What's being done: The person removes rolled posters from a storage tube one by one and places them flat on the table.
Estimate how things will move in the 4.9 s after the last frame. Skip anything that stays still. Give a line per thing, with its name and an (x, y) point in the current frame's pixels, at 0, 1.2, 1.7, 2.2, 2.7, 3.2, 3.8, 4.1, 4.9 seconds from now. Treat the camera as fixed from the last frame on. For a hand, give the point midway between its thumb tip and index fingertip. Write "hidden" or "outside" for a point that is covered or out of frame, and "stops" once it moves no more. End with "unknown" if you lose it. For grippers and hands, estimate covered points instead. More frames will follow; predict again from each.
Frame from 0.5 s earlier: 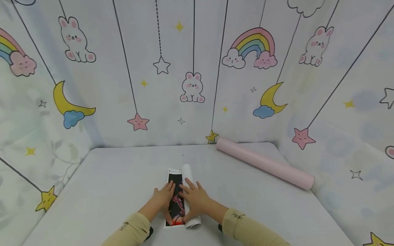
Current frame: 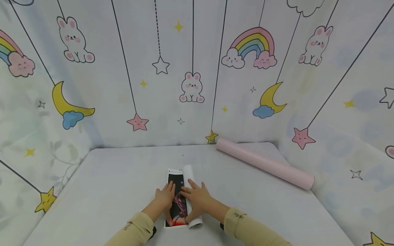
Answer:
glossy two-panel photo poster: (183, 197) (186, 196) (188, 197) (194, 197) (196, 197) (201, 196) (205, 196) stops
right hand: (183, 207) (192, 205) (196, 205) (210, 203) (215, 203) (222, 201) (233, 198) (237, 200) (241, 202)

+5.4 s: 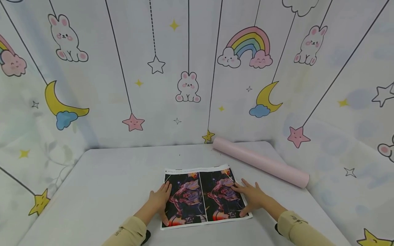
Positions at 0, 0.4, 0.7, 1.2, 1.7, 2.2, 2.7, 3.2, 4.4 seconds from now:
glossy two-panel photo poster: (203, 196) (203, 196) (203, 195) (201, 191) (199, 194) (197, 198) (196, 200) (199, 201) (197, 198)
left hand: (170, 205) (170, 205) (172, 209) (181, 201) (187, 205) (183, 213) (181, 215) (181, 222) (182, 223)
right hand: (237, 202) (237, 202) (235, 204) (231, 209) (222, 218) (208, 232) (211, 203) (211, 185) (211, 182)

